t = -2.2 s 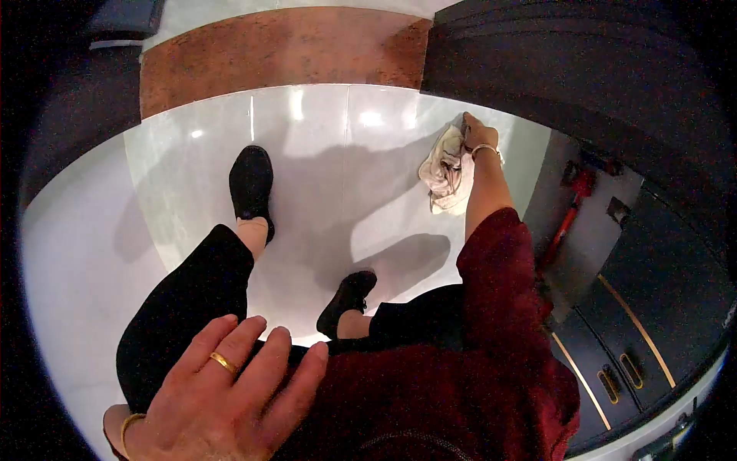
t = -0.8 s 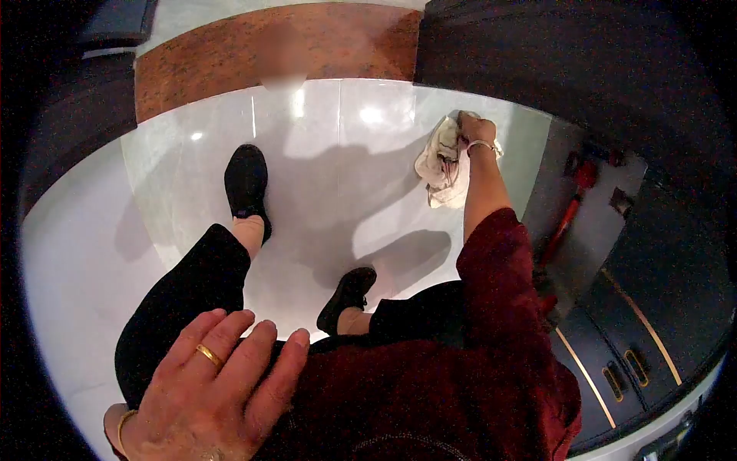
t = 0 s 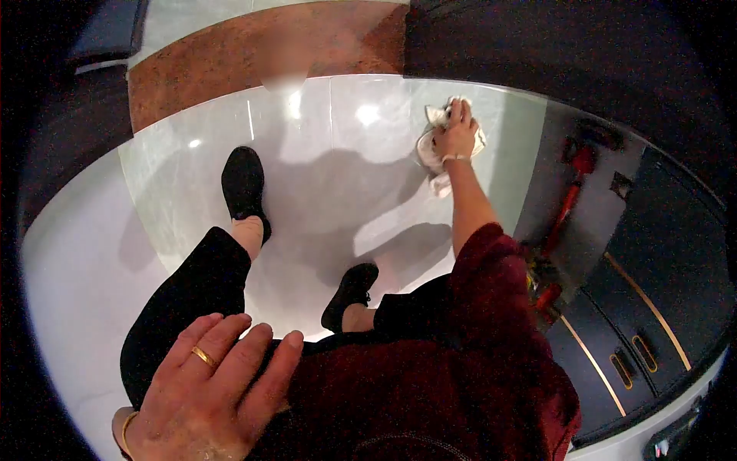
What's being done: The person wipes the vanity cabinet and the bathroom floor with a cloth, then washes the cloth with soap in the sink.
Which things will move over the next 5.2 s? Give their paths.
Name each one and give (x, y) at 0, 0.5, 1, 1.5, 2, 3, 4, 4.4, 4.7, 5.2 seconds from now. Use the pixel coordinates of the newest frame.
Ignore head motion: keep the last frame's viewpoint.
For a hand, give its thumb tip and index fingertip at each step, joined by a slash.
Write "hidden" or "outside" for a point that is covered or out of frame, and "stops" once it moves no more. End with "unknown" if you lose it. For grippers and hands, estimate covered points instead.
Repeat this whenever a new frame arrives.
white cleaning cloth: (447, 143) (424, 201) (431, 185) (431, 182) (433, 182) (432, 181) (304, 51) (360, 162) (456, 131) (410, 125)
left hand: (269, 393)/(289, 345) (276, 393)/(316, 342) (281, 389)/(301, 334) (270, 390)/(295, 333) (258, 385)/(293, 327) (273, 395)/(283, 325) (227, 379)/(251, 332) (259, 379)/(275, 318) (251, 368)/(276, 311) (251, 359)/(284, 288)
right hand: (439, 128)/(452, 102) (420, 196)/(432, 170) (437, 151)/(448, 154) (449, 140)/(455, 149) (451, 138)/(455, 151) (449, 137)/(455, 149) (299, 73)/(295, 48) (354, 186)/(340, 180) (451, 133)/(461, 115) (402, 148)/(405, 121)

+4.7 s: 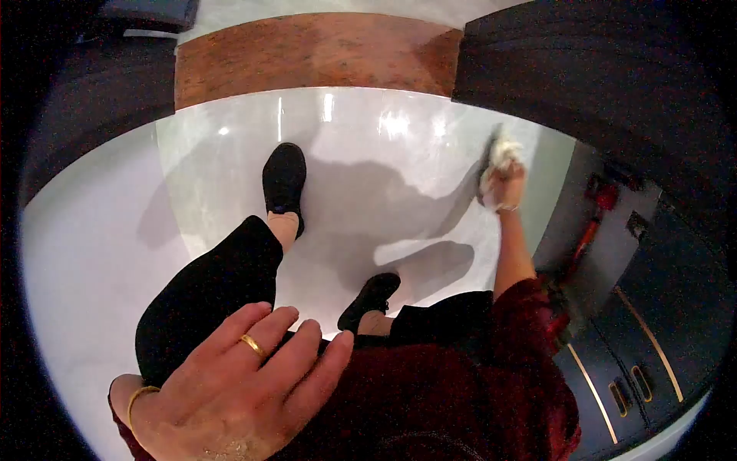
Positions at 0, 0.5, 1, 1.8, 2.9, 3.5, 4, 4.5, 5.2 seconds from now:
white cleaning cloth: (499, 167) (457, 155) (443, 27) hidden (498, 62) (512, 214) outside hidden (203, 36)
left hand: (302, 387)/(342, 343) (311, 383)/(362, 330) (351, 371)/(400, 313) (354, 411)/(382, 383) (495, 288)/(503, 249) (501, 328)/(524, 280) (452, 368)/(467, 345) (313, 375)/(326, 346) (192, 295)/(193, 215)
right hand: (493, 169)/(505, 153) (446, 176)/(453, 151) (434, 63)/(430, 31) unknown

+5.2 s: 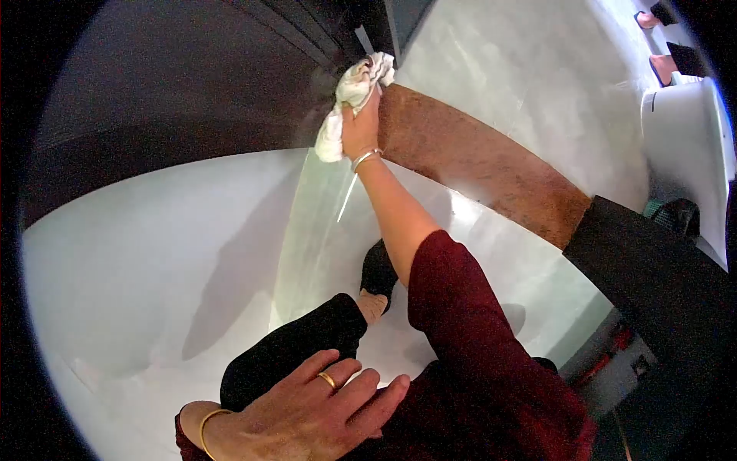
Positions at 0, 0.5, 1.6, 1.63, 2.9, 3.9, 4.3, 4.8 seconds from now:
white cleaning cloth: (355, 98) (399, 106) (408, 108) (409, 108) (421, 127) (398, 167) (504, 136) (513, 169)
left hand: (369, 430)/(403, 386) (391, 425)/(423, 386) (390, 404)/(431, 374) (390, 404)/(431, 374) (362, 419)/(399, 392) (353, 419)/(383, 392) (378, 424)/(414, 400) (409, 443)/(452, 412)
right hand: (345, 105)/(366, 76) (390, 113)/(404, 85) (388, 103)/(381, 74) (387, 99)/(380, 75) (395, 142)/(377, 126) (404, 165)/(397, 156) (487, 151)/(497, 127) (539, 182)/(541, 174)

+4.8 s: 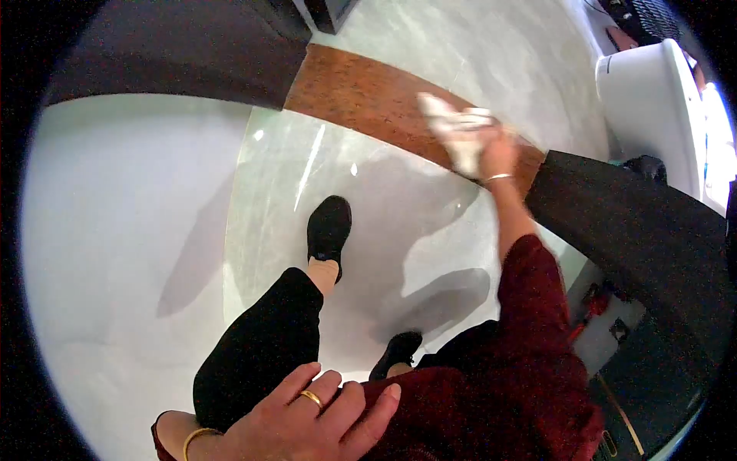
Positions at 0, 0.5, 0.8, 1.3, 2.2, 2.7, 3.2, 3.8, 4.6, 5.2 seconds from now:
white cleaning cloth: (463, 134) (393, 210) (505, 145) (414, 265) (466, 379) (496, 450) outside (643, 431) stops
left hand: (352, 433)/(394, 395) (398, 445)/(448, 405) (408, 443)/(456, 408) (456, 410)/(496, 367) unknown
right hand: (489, 141)/(490, 133) (413, 230)/(409, 218) (525, 158)/(532, 150) (426, 277)/(421, 271) unknown

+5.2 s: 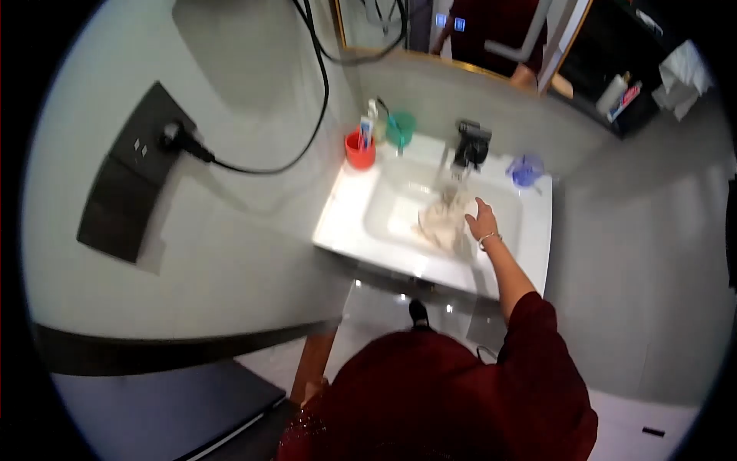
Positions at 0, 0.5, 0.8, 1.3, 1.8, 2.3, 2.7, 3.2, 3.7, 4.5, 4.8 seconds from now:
white cleaning cloth: (446, 220) (446, 220) (442, 216) (436, 212) (443, 211) (440, 221) (443, 216) (447, 219) (451, 198) (435, 212) (442, 222)
left hand: (328, 380)/(330, 380) (323, 391)/(323, 393) (349, 340)/(346, 337) (426, 216)/(417, 205) (437, 198)/(437, 195) (445, 197)/(448, 202) (441, 194)/(447, 201) (422, 223)/(422, 210) (440, 183)/(434, 171) (431, 192)/(433, 195) (432, 197)/(440, 206)
right hand: (467, 217)/(479, 199) (476, 254)/(478, 253) (435, 229)/(441, 225) (457, 214)/(462, 207) (458, 197)/(455, 187) (440, 198)/(444, 199) (444, 197)/(446, 197) (476, 203)/(474, 209) (481, 192)/(475, 190) (436, 203)/(440, 196) (444, 194)/(447, 197)

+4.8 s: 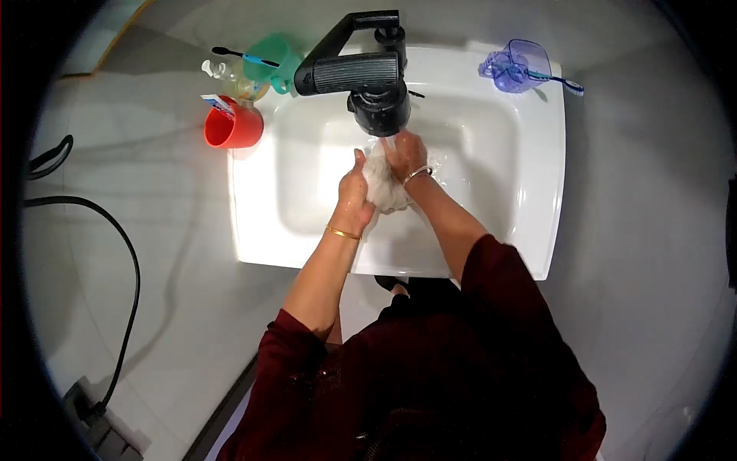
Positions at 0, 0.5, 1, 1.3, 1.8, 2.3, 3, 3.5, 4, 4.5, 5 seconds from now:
white cleaning cloth: (385, 182) (390, 164) (376, 179) (358, 174) (359, 181) (388, 157) (369, 177) (384, 165) (394, 165) (385, 176) (393, 188)
left hand: (356, 151)/(377, 154) (315, 167)/(329, 169) (316, 166)/(337, 165) (339, 161)/(354, 157) (319, 169)/(335, 164) (312, 198)/(307, 189) (348, 157)/(366, 156) (372, 167)/(380, 162) (344, 166)/(349, 169) (354, 164)/(360, 166) (372, 159)/(383, 158)
right hand: (374, 141)/(382, 142) (418, 157)/(441, 148) (414, 144)/(416, 143) (334, 190)/(335, 175) (344, 174)/(347, 167) (445, 150)/(461, 142) (358, 170)/(358, 162) (360, 163)/(380, 148) (430, 149)/(448, 134) (400, 142)/(405, 136) (389, 139)/(393, 136)

